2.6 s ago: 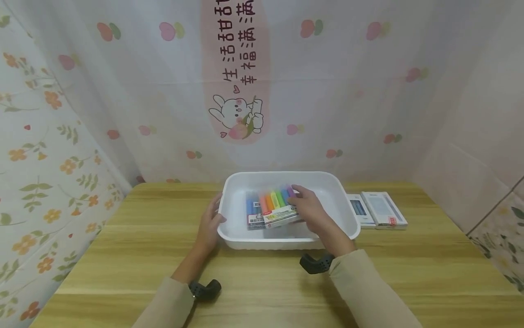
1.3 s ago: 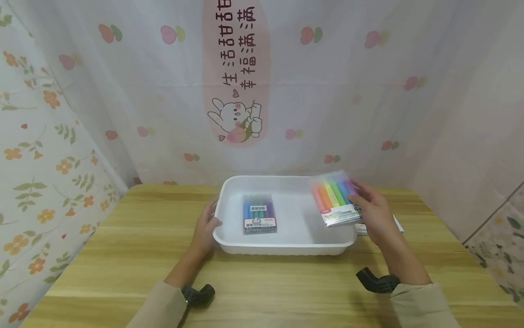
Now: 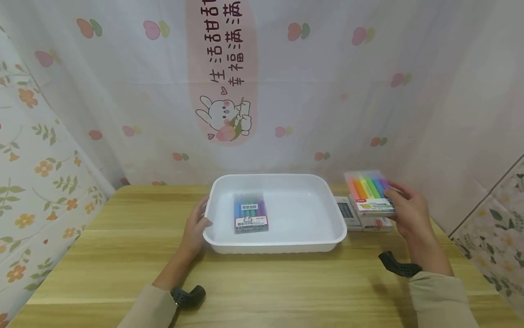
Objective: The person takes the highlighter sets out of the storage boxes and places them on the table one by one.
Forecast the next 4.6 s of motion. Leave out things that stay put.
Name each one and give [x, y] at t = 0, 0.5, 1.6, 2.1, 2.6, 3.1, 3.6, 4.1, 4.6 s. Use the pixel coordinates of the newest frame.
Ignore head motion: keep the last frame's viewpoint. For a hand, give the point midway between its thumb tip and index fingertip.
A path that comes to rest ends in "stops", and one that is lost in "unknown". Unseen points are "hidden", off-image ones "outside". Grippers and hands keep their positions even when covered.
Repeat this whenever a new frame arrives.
rainbow highlighter set: [370, 192] [379, 191] [397, 195] [403, 199] [397, 205] [393, 209] [392, 207] [389, 208] [385, 208]
right hand: [390, 184] [396, 187] [415, 189] [420, 190] [416, 197] [411, 204] [406, 205] [403, 205] [399, 207]

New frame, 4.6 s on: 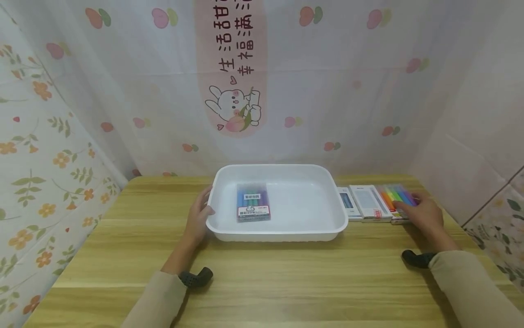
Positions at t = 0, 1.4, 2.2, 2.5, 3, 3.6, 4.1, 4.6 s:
right hand: [410, 198] [400, 184] [338, 178] [316, 179] [291, 179] [269, 181] [264, 182] [262, 184]

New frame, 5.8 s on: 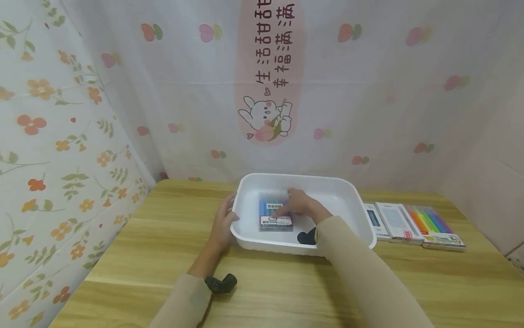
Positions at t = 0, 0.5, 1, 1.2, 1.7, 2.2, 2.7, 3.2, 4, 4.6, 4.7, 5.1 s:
blue-green-purple highlighter set: [275, 210] [275, 210] [275, 210] [275, 209] [277, 206] [277, 202] [284, 194] [306, 193] [350, 200] [390, 208] [399, 207] [428, 204]
right hand: [283, 203] [283, 204] [284, 201] [284, 199] [285, 194] [286, 188] [292, 176] [315, 175] [363, 181] [406, 192] [416, 192] [448, 191]

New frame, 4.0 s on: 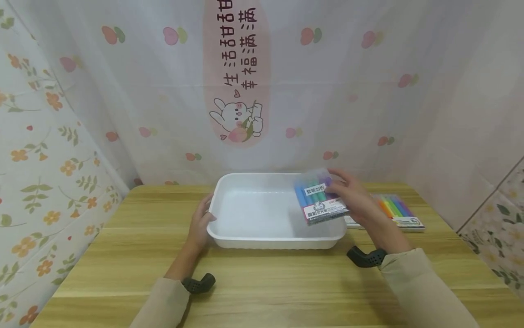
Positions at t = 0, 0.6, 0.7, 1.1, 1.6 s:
blue-green-purple highlighter set: [318, 195] [354, 200] [363, 199] [388, 195] [410, 197]
right hand: [331, 177] [370, 185] [379, 184] [407, 182] [430, 187]

